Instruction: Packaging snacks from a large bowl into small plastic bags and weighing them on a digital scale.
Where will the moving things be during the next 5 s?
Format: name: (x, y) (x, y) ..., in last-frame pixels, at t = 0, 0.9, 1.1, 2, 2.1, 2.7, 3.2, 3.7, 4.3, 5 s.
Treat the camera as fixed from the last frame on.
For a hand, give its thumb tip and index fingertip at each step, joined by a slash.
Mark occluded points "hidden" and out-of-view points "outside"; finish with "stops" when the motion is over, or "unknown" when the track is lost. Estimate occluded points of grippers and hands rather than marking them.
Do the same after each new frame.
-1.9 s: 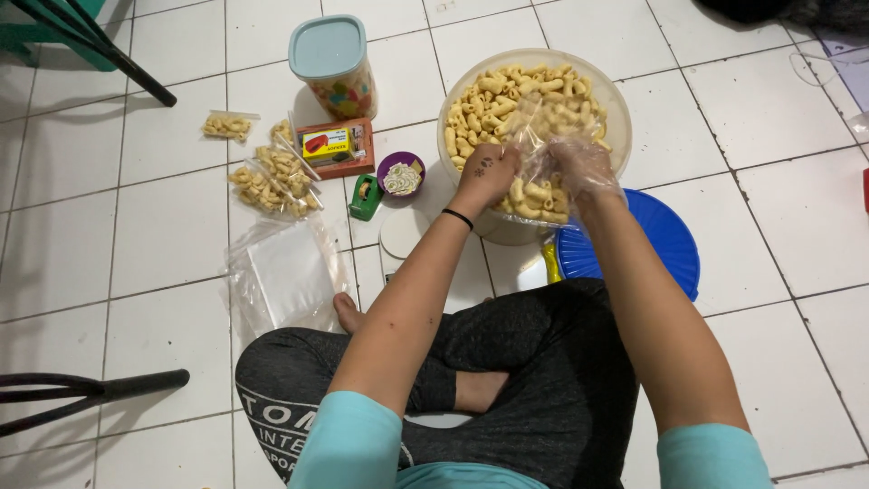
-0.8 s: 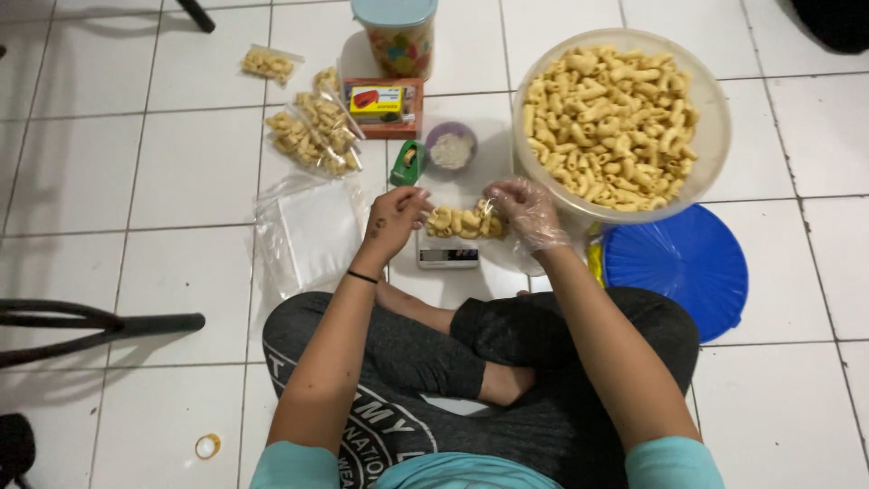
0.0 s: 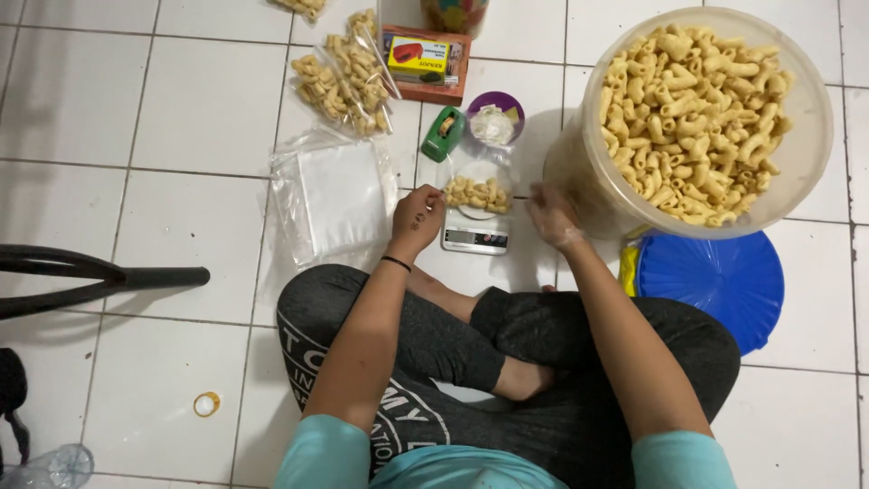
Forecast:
clear plastic bag of macaroni snacks: (478, 190) (481, 189) (483, 189) (518, 195) (553, 180) (679, 151) (666, 155) (670, 161) (693, 164) (542, 186)
left hand: (443, 198)/(442, 199) (450, 206)/(449, 207) (454, 205)/(454, 206) (511, 199)/(505, 184) (555, 188)/(545, 175) (682, 142)/(674, 127) (682, 140)/(675, 132) (689, 145)/(683, 135) (688, 145)/(700, 138) (524, 157)/(528, 163)
right hand: (527, 201)/(532, 187) (527, 235)/(525, 229) (520, 179)/(533, 174) (537, 191)/(544, 174) (568, 192)/(589, 155) (677, 145)/(696, 138) (697, 132)/(689, 138) (705, 109)/(693, 134) (761, 89)/(712, 117) (582, 168)/(573, 161)

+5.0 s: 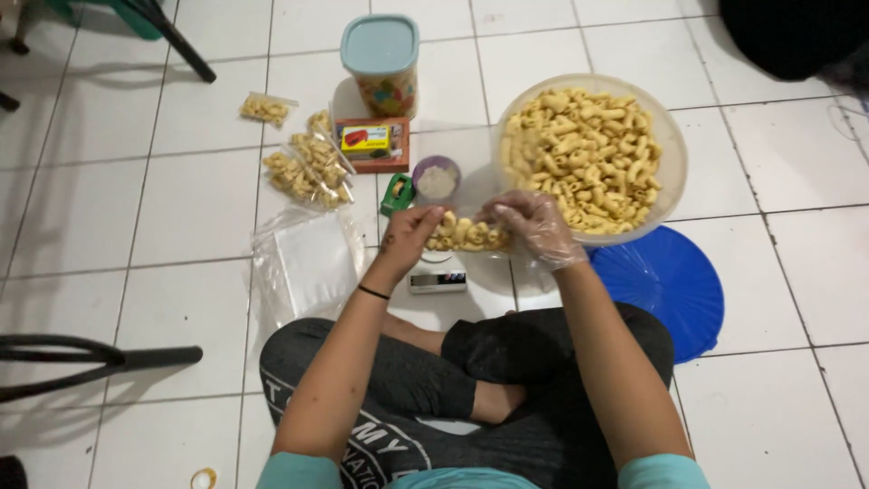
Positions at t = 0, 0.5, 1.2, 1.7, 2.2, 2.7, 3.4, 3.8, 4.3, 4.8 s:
clear plastic bag of macaroni snacks: (466, 228) (432, 246) (430, 240) (434, 243) (431, 244) (433, 264) (427, 280) (432, 271) (437, 263) (424, 228)
left hand: (445, 208)/(452, 212) (392, 249)/(392, 244) (396, 255)/(399, 253) (404, 259)/(405, 257) (412, 266)/(415, 269) (412, 233)/(434, 263) (434, 257)/(425, 272) (431, 248)/(431, 270) (429, 246)/(433, 267) (367, 224)/(393, 225)
right hand: (490, 209)/(484, 204) (444, 234)/(439, 227) (471, 257)/(476, 272) (483, 271)/(479, 260) (445, 229)/(470, 214) (452, 266)/(461, 271) (425, 272)/(425, 261) (435, 255)/(433, 254) (435, 267)/(452, 232) (428, 212)/(424, 210)

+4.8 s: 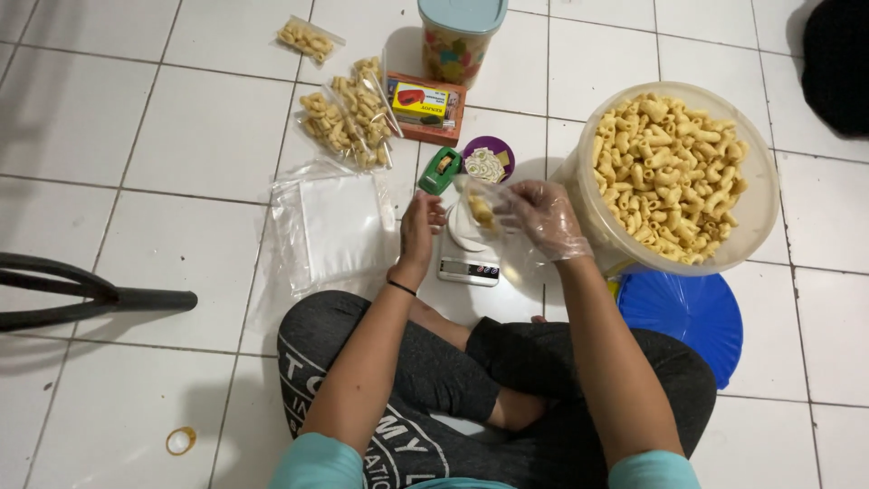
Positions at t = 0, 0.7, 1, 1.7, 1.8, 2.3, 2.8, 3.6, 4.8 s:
clear plastic bag of macaroni snacks: (486, 215) (435, 205) (423, 197) (416, 199) (415, 198) (420, 197) (428, 200) (451, 201) (484, 256)
small yellowish sachet: hidden hidden hidden hidden hidden (495, 143) (484, 163) hidden hidden
left hand: (418, 196)/(441, 201) (399, 175)/(429, 183) (380, 173)/(408, 177) (376, 176)/(402, 182) (375, 176)/(401, 182) (380, 174)/(407, 181) (384, 177)/(413, 187) (404, 181)/(428, 189) (476, 233)/(487, 236)
right hand: (500, 198)/(492, 195) (497, 176)/(490, 172) (552, 127)/(512, 147) (488, 158)/(487, 162) (490, 150)/(488, 158) (496, 139)/(494, 145) (489, 164)/(494, 158) (468, 164)/(467, 176) (504, 240)/(506, 236)

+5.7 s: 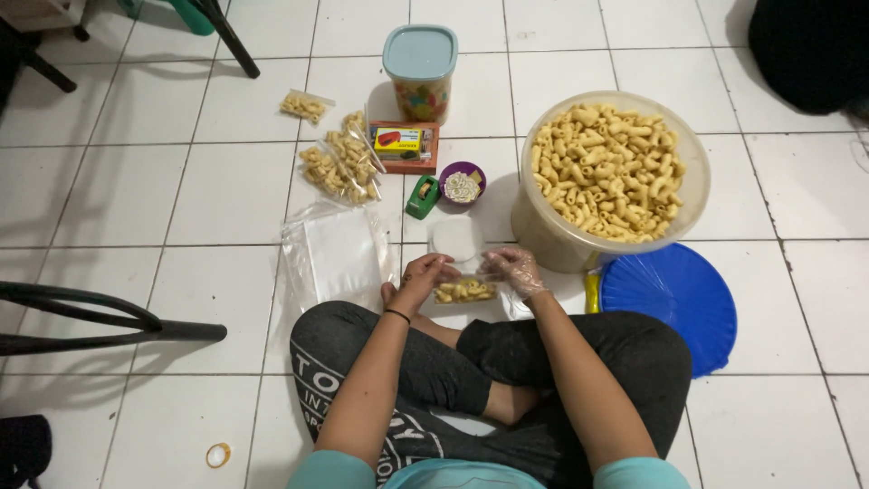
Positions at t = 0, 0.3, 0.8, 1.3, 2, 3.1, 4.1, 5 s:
left hand: (445, 257)/(456, 257) (441, 259)/(449, 260) (448, 278)/(452, 275) (444, 266)/(452, 264) (451, 261)/(461, 268) (448, 256)/(459, 257) (445, 261)/(450, 247) (447, 262)/(439, 251)
right hand: (483, 253)/(482, 252) (477, 251)/(478, 248) (486, 259)/(486, 259) (485, 264)/(484, 260) (494, 256)/(491, 255) (490, 263)/(487, 254) (499, 254)/(496, 242) (491, 261)/(493, 246)

